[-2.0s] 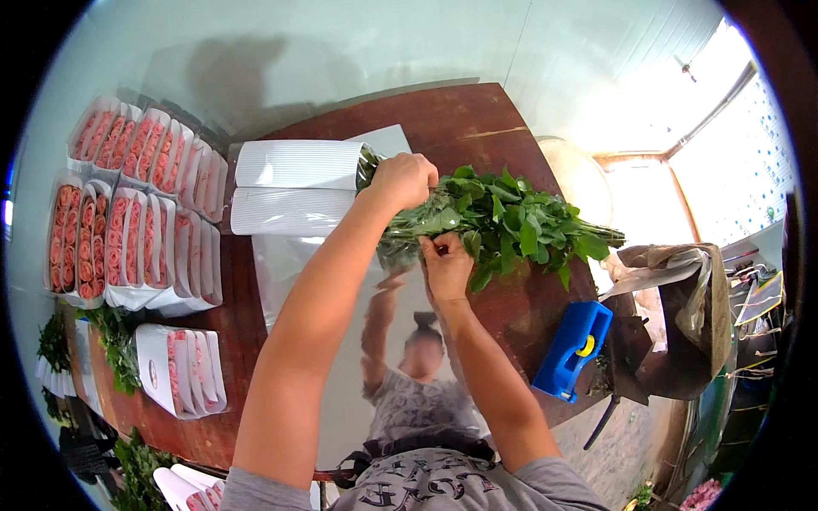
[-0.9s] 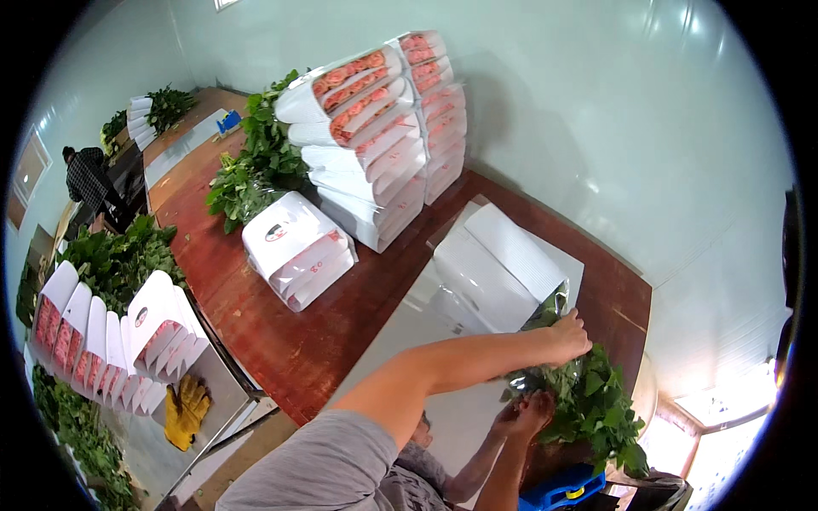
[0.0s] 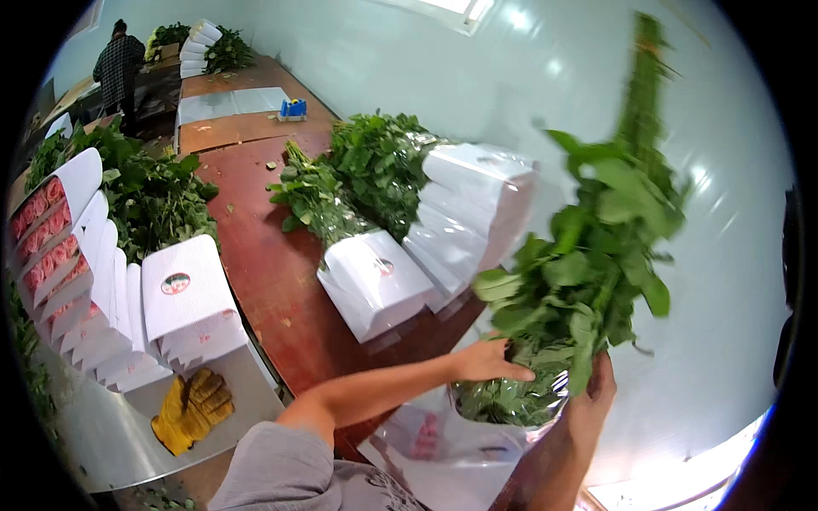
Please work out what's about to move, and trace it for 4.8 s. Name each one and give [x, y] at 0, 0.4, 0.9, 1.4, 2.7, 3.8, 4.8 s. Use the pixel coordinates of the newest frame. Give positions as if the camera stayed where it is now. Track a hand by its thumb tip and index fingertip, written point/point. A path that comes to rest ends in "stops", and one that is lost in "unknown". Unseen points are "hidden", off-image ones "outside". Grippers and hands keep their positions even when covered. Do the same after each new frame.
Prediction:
rose bouquet in white sleeve and clear film: [524, 358] [433, 219] [369, 196] [368, 205] [364, 190] stops
left hand: [533, 377]/[535, 350] [382, 168]/[379, 171] [341, 164]/[334, 171] [345, 178]/[331, 190] [486, 502]/[509, 496] outside outside
right hand: [578, 369]/[594, 344] [596, 338]/[596, 328] [527, 376]/[526, 371] [504, 385]/[504, 381] [314, 380]/[303, 379] unknown

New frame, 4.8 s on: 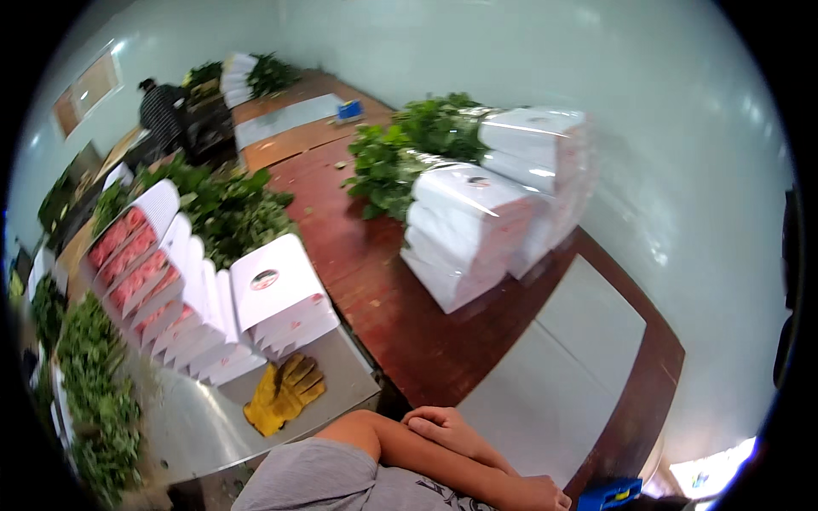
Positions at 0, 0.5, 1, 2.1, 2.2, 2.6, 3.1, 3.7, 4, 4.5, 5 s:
rose bouquet in white corrugated sleeve: [258, 250] [258, 250] [258, 250] [258, 250] [258, 250] [258, 250] [258, 250] [258, 250] [258, 253] [273, 210] [290, 209]
left hand: outside [570, 492]/[572, 489] [568, 492]/[570, 484] [564, 455]/[569, 447] [568, 459]/[573, 449] [566, 474]/[572, 464] [547, 477]/[560, 467] [295, 409]/[283, 396] [270, 421]/[260, 410] [290, 331]/[294, 329] [279, 247]/[289, 239]
right hand: [411, 420]/[405, 426] [391, 434]/[390, 437] [386, 493]/[387, 496] [366, 486]/[371, 484] [359, 486]/[365, 485] [362, 492]/[364, 491] [368, 501]/[364, 500] [325, 347]/[322, 350] [305, 328]/[305, 330] [338, 259]/[336, 262] [350, 251]/[349, 253]

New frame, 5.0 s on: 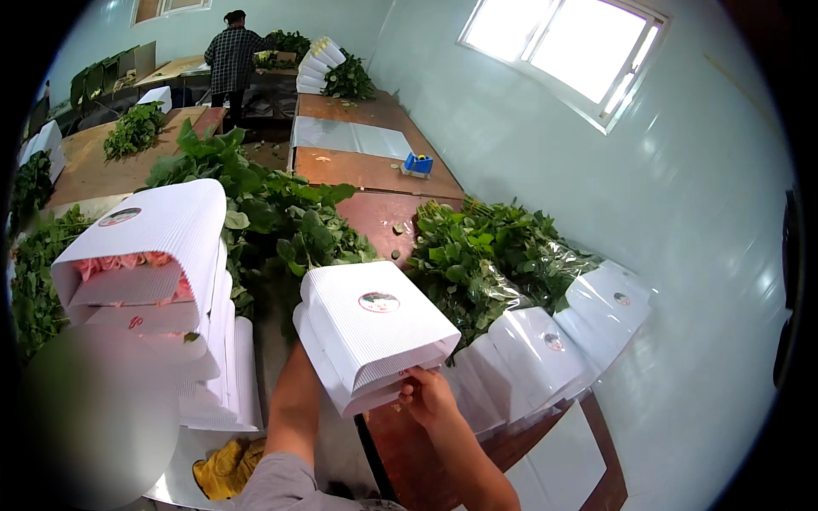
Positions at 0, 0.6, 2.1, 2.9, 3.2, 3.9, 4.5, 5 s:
rose bouquet in white corrugated sleeve: [345, 271] [347, 273] [599, 467] [599, 509] outside [571, 509] [545, 501] outside
left hand: [307, 294]/[320, 288] [282, 349]/[294, 345] [571, 473]/[578, 451] outside outside outside outside outside
right hand: [410, 365]/[407, 366] [404, 377]/[395, 383] outside outside outside outside outside outside

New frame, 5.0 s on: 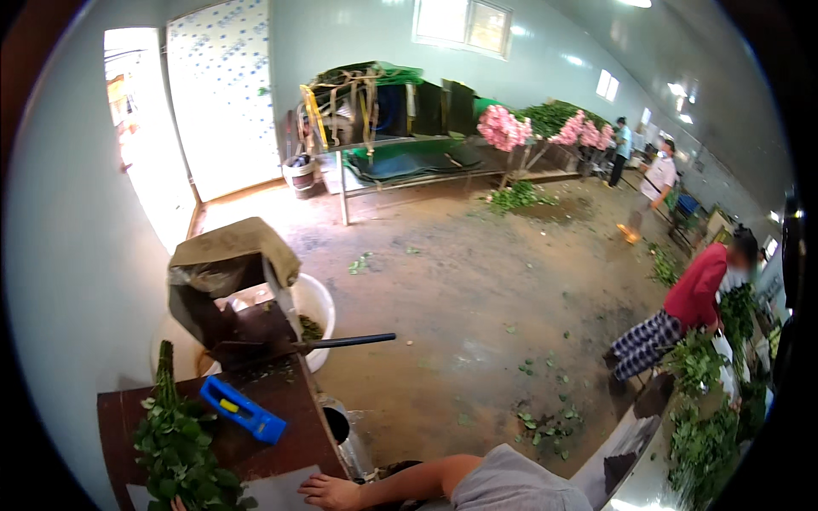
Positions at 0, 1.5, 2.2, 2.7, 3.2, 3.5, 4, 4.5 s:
rose bouquet in white corrugated sleeve: [189, 479] [199, 501] stops
left hand: outside/[178, 496] outside outside outside outside stops
right hand: [324, 510]/[309, 502] [326, 503]/[313, 499] [327, 492]/[314, 491] [329, 474]/[310, 468] [326, 480]/[310, 473] stops

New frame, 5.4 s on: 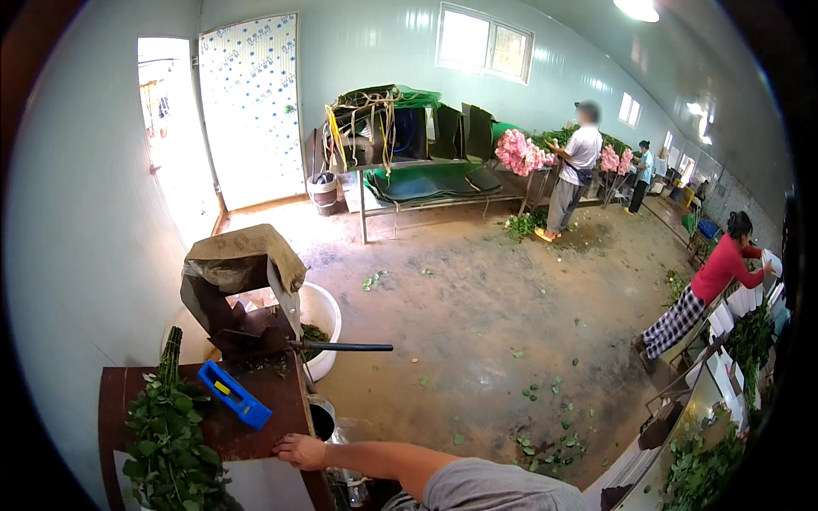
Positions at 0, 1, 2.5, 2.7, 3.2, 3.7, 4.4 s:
clear plastic wrapping sheet: [243, 485] [243, 485] [243, 485] [243, 485] outside outside outside
right hand: [293, 462]/[283, 456] [298, 461]/[284, 455] outside outside outside outside outside

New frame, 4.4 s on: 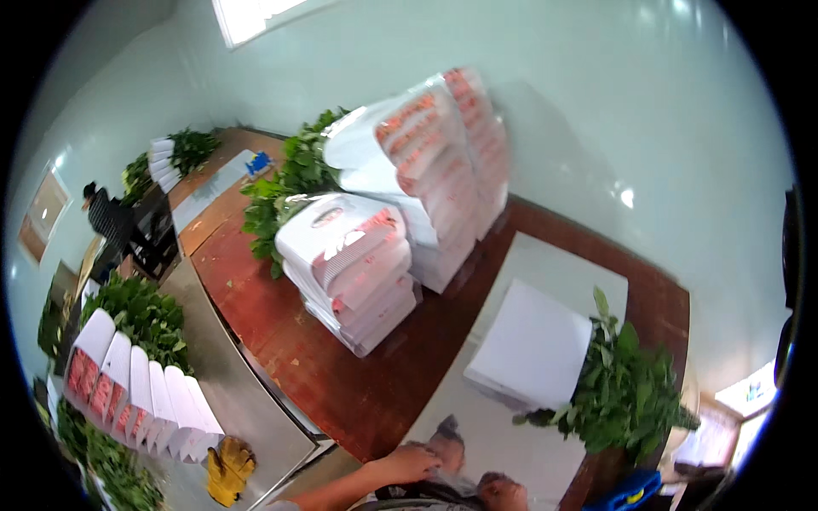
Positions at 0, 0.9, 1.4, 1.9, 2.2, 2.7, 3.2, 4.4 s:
rose bouquet in white corrugated sleeve: [588, 370] [588, 370] [588, 370] [588, 370] [573, 369] [570, 369] [558, 357] [554, 357]
clear plastic wrapping sheet: [524, 409] [511, 415] [520, 415] [524, 377] [521, 375] [519, 374] [514, 360] [521, 350]
left hand: [433, 474]/[438, 467] [425, 470]/[427, 460] [470, 409]/[471, 405] [546, 325]/[563, 287] [519, 333]/[547, 290] [518, 325]/[545, 289] [505, 311]/[534, 287] [506, 311]/[530, 284]
right hand: [487, 490]/[487, 489] [486, 496]/[489, 495] [594, 483]/[597, 479] [622, 368]/[625, 365] [639, 363]/[642, 358] [548, 336]/[564, 301] [569, 381]/[573, 366] [600, 508]/[621, 507]

